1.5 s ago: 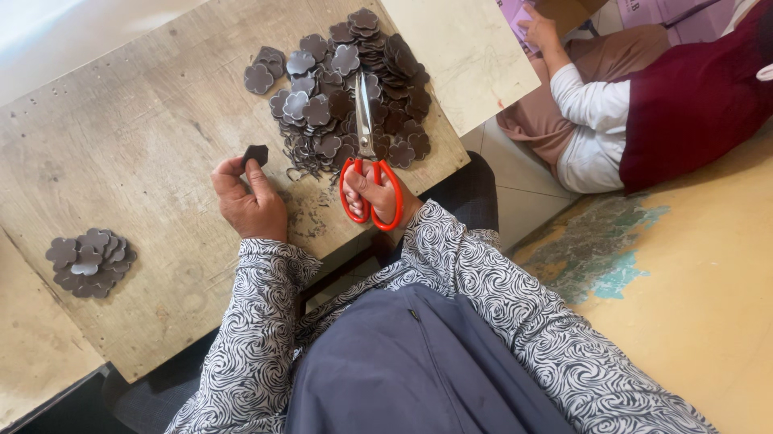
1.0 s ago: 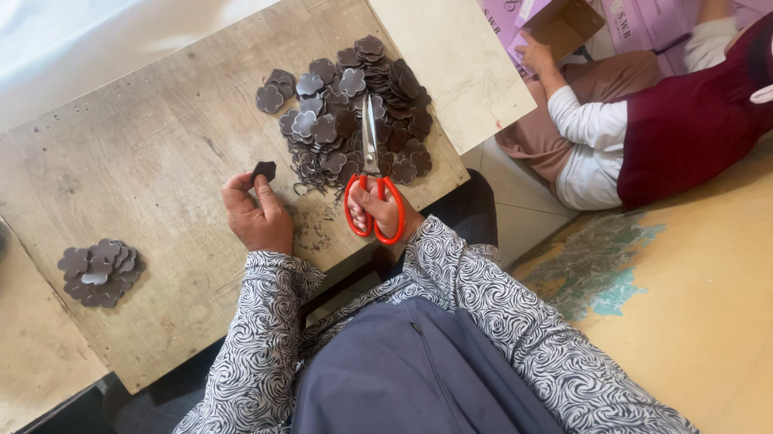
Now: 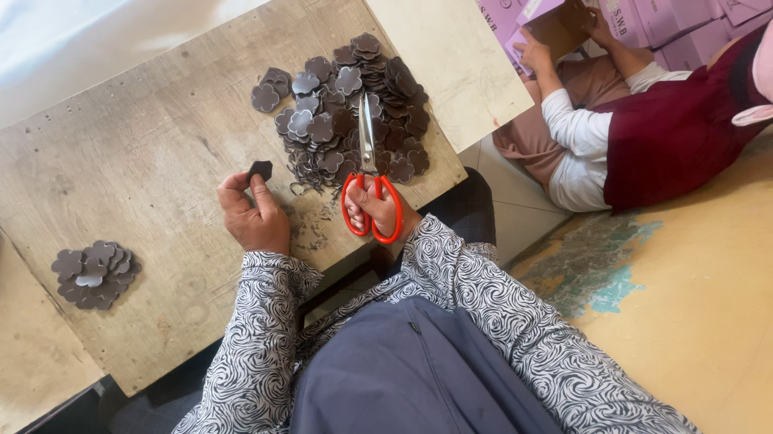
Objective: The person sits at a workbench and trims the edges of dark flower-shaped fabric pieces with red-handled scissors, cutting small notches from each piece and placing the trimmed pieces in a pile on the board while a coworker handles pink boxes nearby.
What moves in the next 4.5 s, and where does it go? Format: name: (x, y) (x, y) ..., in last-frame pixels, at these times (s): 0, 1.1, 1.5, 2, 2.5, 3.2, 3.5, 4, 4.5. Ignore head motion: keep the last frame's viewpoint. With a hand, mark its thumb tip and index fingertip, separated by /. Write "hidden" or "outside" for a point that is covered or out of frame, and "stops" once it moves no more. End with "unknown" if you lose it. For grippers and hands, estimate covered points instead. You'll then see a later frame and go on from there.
red-handled scissors: (368, 170) (369, 169) (368, 169) (368, 170) (369, 170) (347, 199) (352, 187) (326, 245) (312, 244)
dark brown flower-shaped fabric piece: (260, 170) (261, 170) (260, 170) (260, 171) (259, 172) (278, 209) (288, 223) (244, 216) (258, 216)
left hand: (255, 178)/(249, 176) (256, 177)/(250, 175) (255, 177)/(248, 176) (255, 178)/(249, 176) (253, 180)/(246, 178) (279, 225)/(265, 209) (277, 238)/(282, 228) (245, 232)/(236, 228) (263, 229)/(254, 233)
right hand: (350, 186)/(356, 205) (350, 186)/(357, 205) (351, 186)/(356, 204) (351, 187)/(356, 205) (351, 186)/(356, 205) (322, 235)/(327, 245) (310, 231)/(321, 229) (312, 305)/(314, 279) (316, 283)/(303, 269)

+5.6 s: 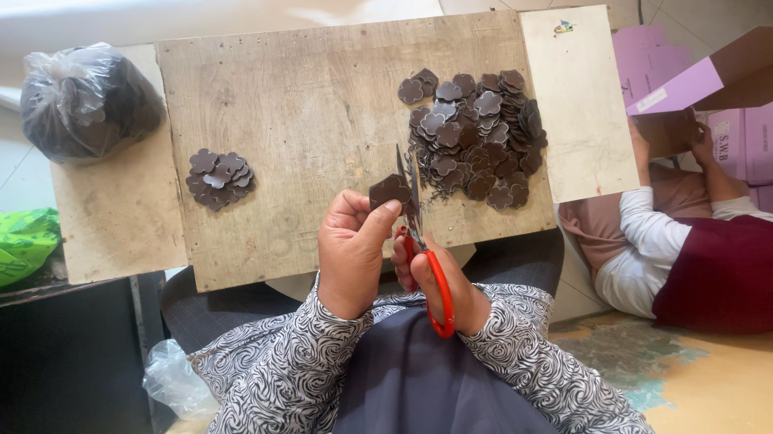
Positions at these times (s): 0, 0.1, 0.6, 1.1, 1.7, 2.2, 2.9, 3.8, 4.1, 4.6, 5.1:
red-handled scissors: (417, 235) (417, 235) (394, 239) (392, 242) (391, 241) (392, 242) (392, 243) (405, 245) (408, 249) (412, 245) (414, 243)
dark brown flower-shaped fabric piece: (390, 193) (390, 193) (362, 199) (360, 200) (358, 200) (358, 200) (360, 202) (376, 203) (382, 203) (386, 204) (388, 201)
left hand: (390, 206)/(380, 209) (390, 206)/(379, 209) (361, 211)/(352, 206) (361, 212)/(351, 205) (358, 211)/(351, 203) (360, 209)/(353, 204) (360, 209)/(351, 206) (377, 211)/(362, 213) (383, 211)/(370, 213) stops
right hand: (420, 259)/(395, 261) (420, 258)/(397, 262) (389, 271)/(384, 264) (386, 272)/(384, 268) (385, 274)/(383, 268) (385, 275)/(383, 269) (386, 275)/(381, 269) (403, 279)/(383, 259) (415, 280)/(384, 256) (414, 277)/(385, 254) (417, 268)/(394, 263)

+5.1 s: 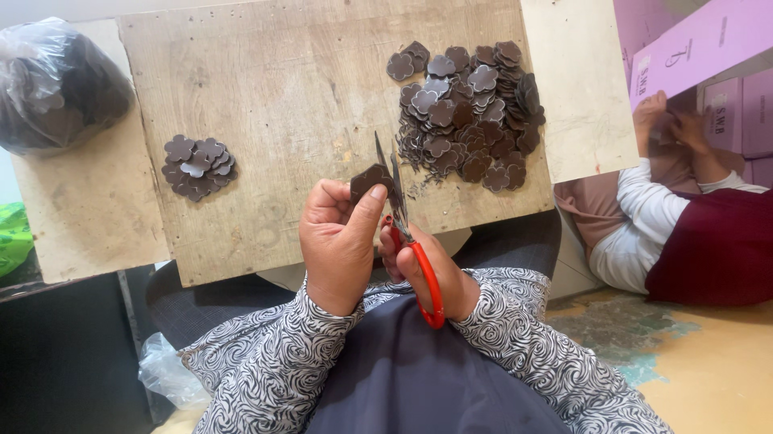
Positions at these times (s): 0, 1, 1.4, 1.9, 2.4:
left hand: (375, 194)/(362, 198) (369, 191)/(359, 194) (366, 191)/(358, 193) (372, 188)/(351, 177) (376, 193)/(353, 178)

